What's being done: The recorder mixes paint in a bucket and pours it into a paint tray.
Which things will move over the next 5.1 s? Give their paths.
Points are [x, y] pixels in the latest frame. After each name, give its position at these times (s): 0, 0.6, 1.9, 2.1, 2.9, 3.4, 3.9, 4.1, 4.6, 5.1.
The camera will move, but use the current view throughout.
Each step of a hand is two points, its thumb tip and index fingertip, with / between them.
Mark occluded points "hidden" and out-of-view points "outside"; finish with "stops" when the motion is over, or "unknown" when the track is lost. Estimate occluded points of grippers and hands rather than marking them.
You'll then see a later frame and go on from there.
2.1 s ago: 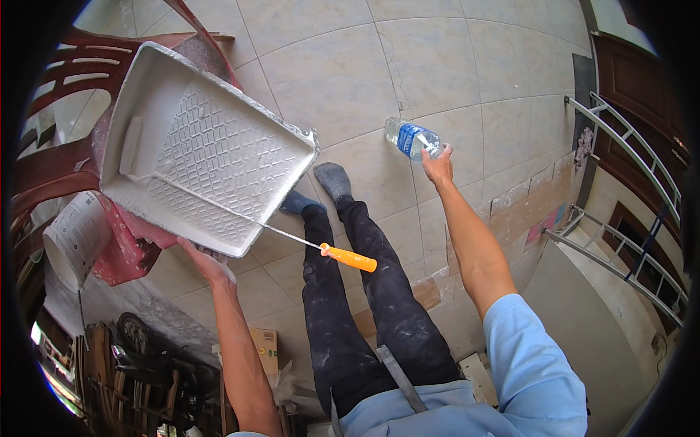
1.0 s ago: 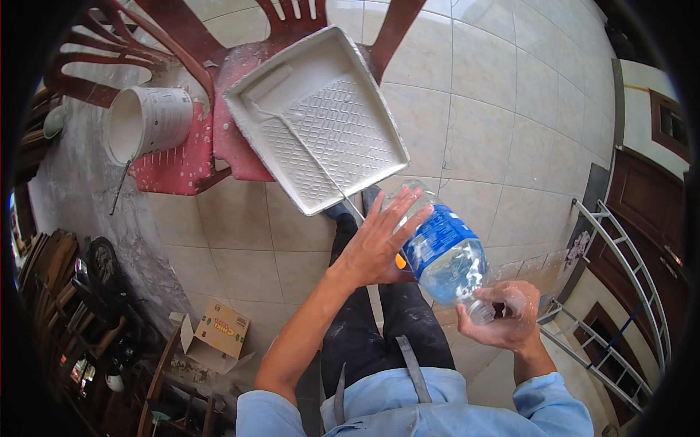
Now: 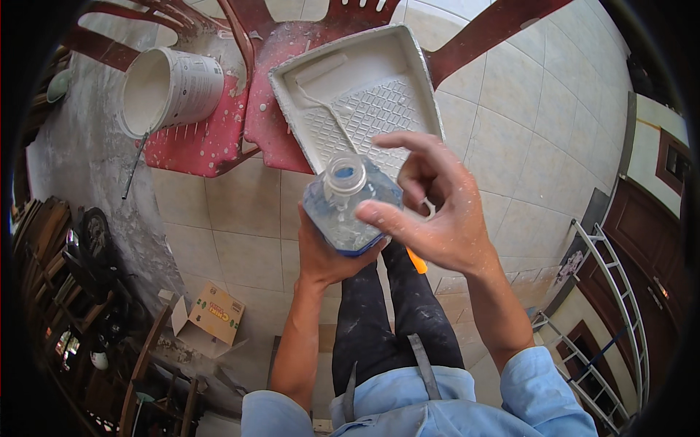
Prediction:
clear plastic bottle with blue label: [350, 208] [388, 164] [393, 154] [395, 153] [394, 220] [382, 285] [406, 215] [415, 179] [409, 152] [409, 146]
left hand: [384, 238]/[338, 185] [409, 193]/[359, 153] [413, 176]/[366, 147] unknown
right hand: [363, 215]/[381, 149] [404, 160]/[405, 136] [414, 137]/[404, 136] [413, 138]/[404, 134] [419, 240]/[426, 171] [405, 317]/[398, 236] [424, 240]/[420, 194] [435, 183]/[428, 161] [429, 141]/[416, 139] [432, 130]/[418, 131]

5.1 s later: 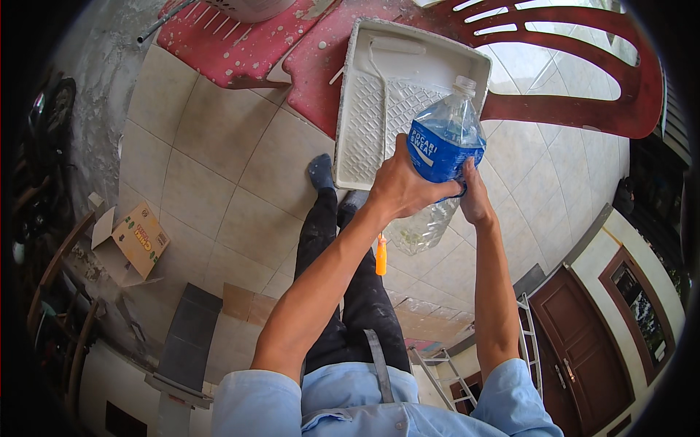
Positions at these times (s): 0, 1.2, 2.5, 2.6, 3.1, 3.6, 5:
clear plastic bottle with blue label: [441, 158] [440, 162] [228, 252] [203, 233] [171, 163] [167, 152] [176, 152]
white paint tray: [410, 105] [410, 105] [410, 105] [410, 105] hidden hidden [405, 119]
paint roller with orange handle: [385, 144] [385, 144] [385, 144] [385, 144] hidden hidden [374, 156]
left hand: [455, 192]/[412, 145] [454, 197]/[412, 150] [251, 271]/[215, 240] [236, 259]/[201, 230] [229, 315]/[226, 314] [220, 323]/[223, 322] [355, 123]/[334, 120]
right hand: [467, 156]/[446, 149] [468, 159]/[444, 152] [227, 295]/[212, 283] [210, 264]/[199, 252] [175, 178]/[173, 169] [166, 164]/[163, 150] [375, 270]/[377, 261]

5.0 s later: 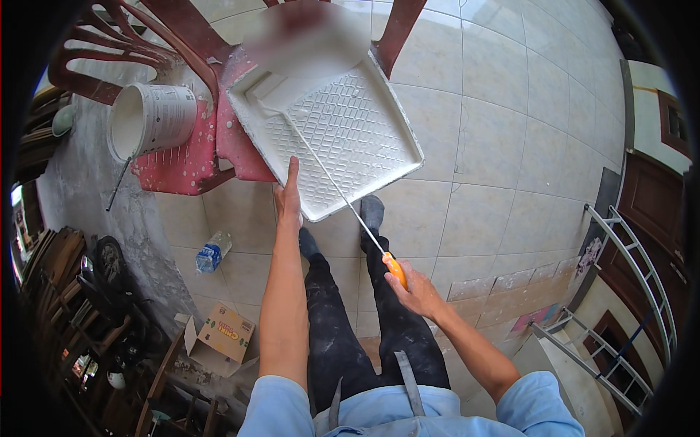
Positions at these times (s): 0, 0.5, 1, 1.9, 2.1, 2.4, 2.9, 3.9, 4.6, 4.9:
white paint tray: [326, 127] [335, 140] [425, 307] [515, 384] [519, 390] [528, 387] [548, 383] [548, 392] [561, 390] [568, 385]
paint roller with orange handle: [327, 175] [336, 213] [427, 402] [485, 423] [494, 417] [510, 411] [533, 395] [537, 401] [550, 397] [557, 393]
left hand: [295, 160]/[292, 165] [301, 180]/[293, 178] [351, 313]/[335, 283] [499, 385]/[481, 369] [513, 387]/[495, 375] [528, 382]/[515, 369] [552, 373]/[543, 364] [558, 383]/[552, 377] [568, 381]/[565, 372] [573, 378]/[570, 369]
right hand: [390, 276]/[395, 264] [407, 345]/[413, 322] outside outside outside outside outside outside/[511, 436] [534, 430]/[531, 428] [540, 426]/[539, 424]

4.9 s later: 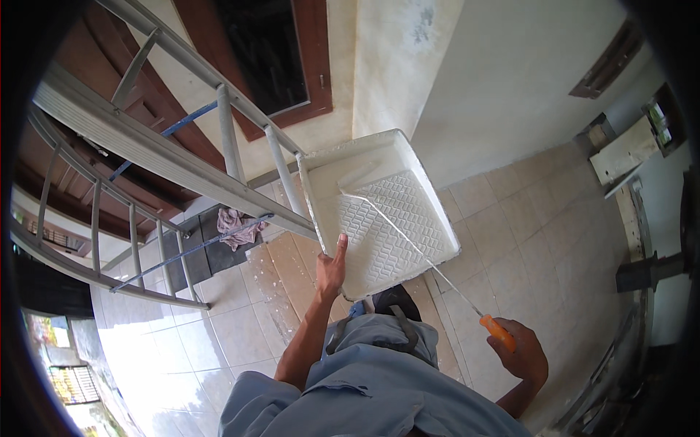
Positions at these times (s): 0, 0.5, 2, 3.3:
white paint tray: [377, 211] [347, 143] [321, 109] [323, 109]
paint roller with orange handle: [410, 247] [392, 163] [357, 132] [340, 121]
left hand: [344, 238]/[340, 248] [314, 166]/[314, 183] [295, 136]/[295, 151] [300, 140]/[301, 160]
right hand: [491, 340]/[494, 322] [489, 220]/[484, 201] [450, 98]/[444, 80] [493, 16]/[492, 7]

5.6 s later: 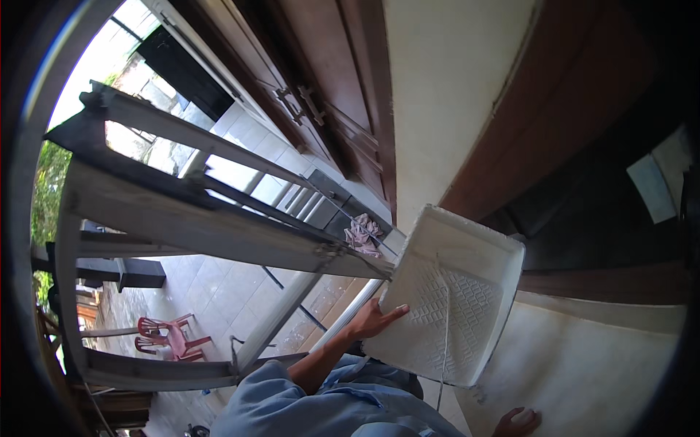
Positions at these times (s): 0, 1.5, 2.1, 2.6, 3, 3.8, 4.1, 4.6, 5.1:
white paint tray: [448, 295] [441, 271] [455, 294] [478, 293] [495, 312] [507, 336] [504, 341] [513, 341] [518, 348]
paint roller with orange handle: [446, 341] [432, 346] [432, 345] [444, 343] [463, 346] [463, 365] [458, 371] [469, 370] [473, 379]
left hand: [408, 308]/[401, 305] [366, 278]/[372, 277] [389, 291]/[375, 261] [414, 281]/[394, 257] [434, 288]/[425, 270] [466, 298]/[457, 280] [463, 305]/[454, 286] [475, 305]/[464, 287] [485, 311]/[474, 294]
right hand: [525, 406]/[532, 409] [555, 412]/[564, 414] [554, 426]/[559, 427] outside unknown

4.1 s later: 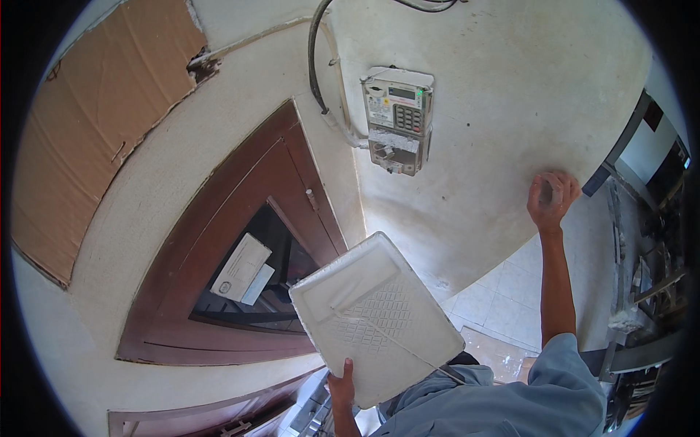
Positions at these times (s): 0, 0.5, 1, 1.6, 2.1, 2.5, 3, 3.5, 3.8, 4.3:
white paint tray: [375, 319] [375, 313] [380, 306] [380, 313] [380, 319] [378, 327] [400, 314] [407, 313] [402, 308] [402, 307]
paint roller with orange handle: [398, 344] [396, 338] [402, 333] [404, 338] [405, 341] [407, 347] [428, 333] [434, 333] stops
right hand: [539, 178]/[544, 176] [587, 166]/[604, 168] [587, 168]/[599, 166] [581, 163]/[591, 162] [573, 159]/[587, 160] [567, 156]/[581, 159] [574, 156]/[585, 159] [578, 156]/[592, 163] stops

